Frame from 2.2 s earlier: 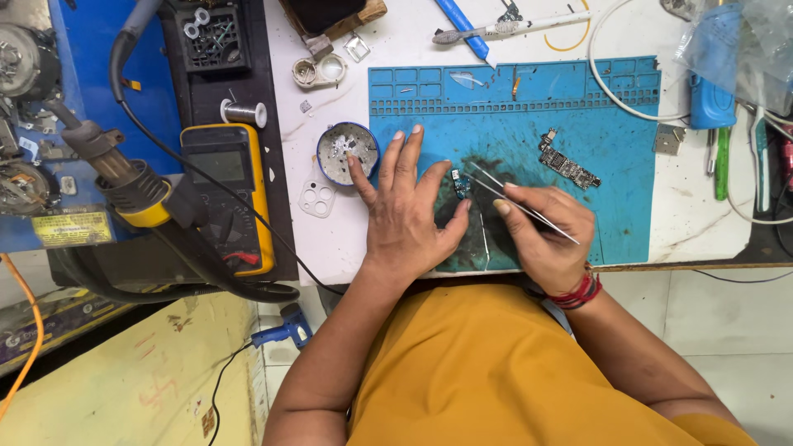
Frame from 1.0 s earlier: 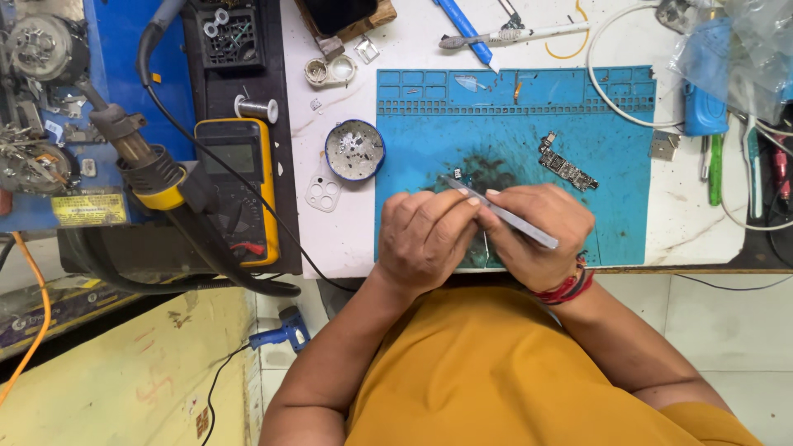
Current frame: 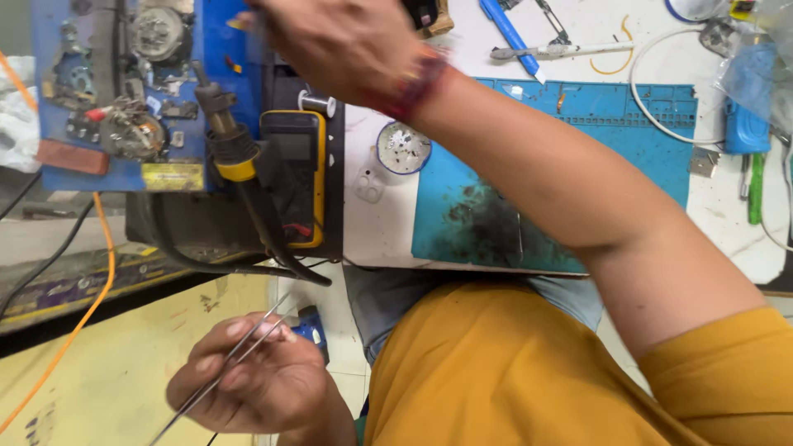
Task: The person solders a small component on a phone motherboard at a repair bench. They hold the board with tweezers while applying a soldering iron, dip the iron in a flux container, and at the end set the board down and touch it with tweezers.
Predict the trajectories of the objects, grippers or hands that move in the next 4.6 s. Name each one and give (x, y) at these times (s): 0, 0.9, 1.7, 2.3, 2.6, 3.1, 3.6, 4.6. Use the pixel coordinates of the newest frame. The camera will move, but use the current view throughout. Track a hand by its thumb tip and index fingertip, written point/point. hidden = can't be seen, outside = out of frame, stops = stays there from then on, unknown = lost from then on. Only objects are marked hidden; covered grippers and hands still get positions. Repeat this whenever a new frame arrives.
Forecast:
metal tweezers: (226, 367) (423, 216) (424, 212) (422, 206) (423, 206) (430, 210) stops
soldering iron: (351, 131) (521, 255) (515, 246) (514, 242) (514, 240) (517, 243) stops
left hand: (241, 362)/(217, 349) (445, 212)/(440, 206) (445, 207)/(440, 202) (443, 201)/(439, 195) (445, 201)/(440, 196) stops

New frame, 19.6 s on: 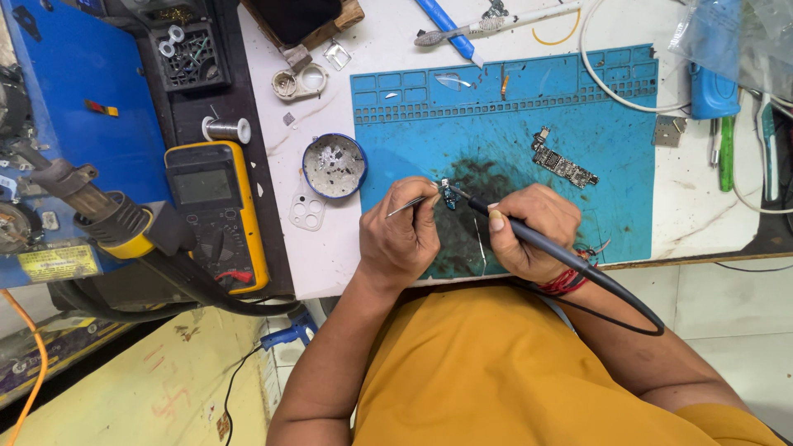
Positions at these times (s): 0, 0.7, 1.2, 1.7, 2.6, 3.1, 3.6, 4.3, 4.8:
metal tweezers: (413, 202) (412, 202) (414, 202) (372, 186) (389, 183) (401, 186) (405, 189) stops
soldering iron: (517, 229) (517, 226) (515, 226) (492, 205) (500, 200) (517, 214) (519, 239) (517, 241) (515, 245)
left hand: (433, 191)/(427, 188) (432, 191)/(426, 187) (432, 191)/(426, 187) (394, 183)/(387, 174) (413, 180)/(406, 173) (428, 187)/(422, 182) (430, 190)/(423, 186) stops
right hand: (494, 210)/(500, 211) (494, 206)/(500, 207) (493, 207)/(499, 208) (464, 202)/(467, 182) (486, 200)/(481, 181) (489, 209)/(506, 181) (500, 226)/(505, 224) (497, 225)/(502, 226) (495, 228)/(501, 229)

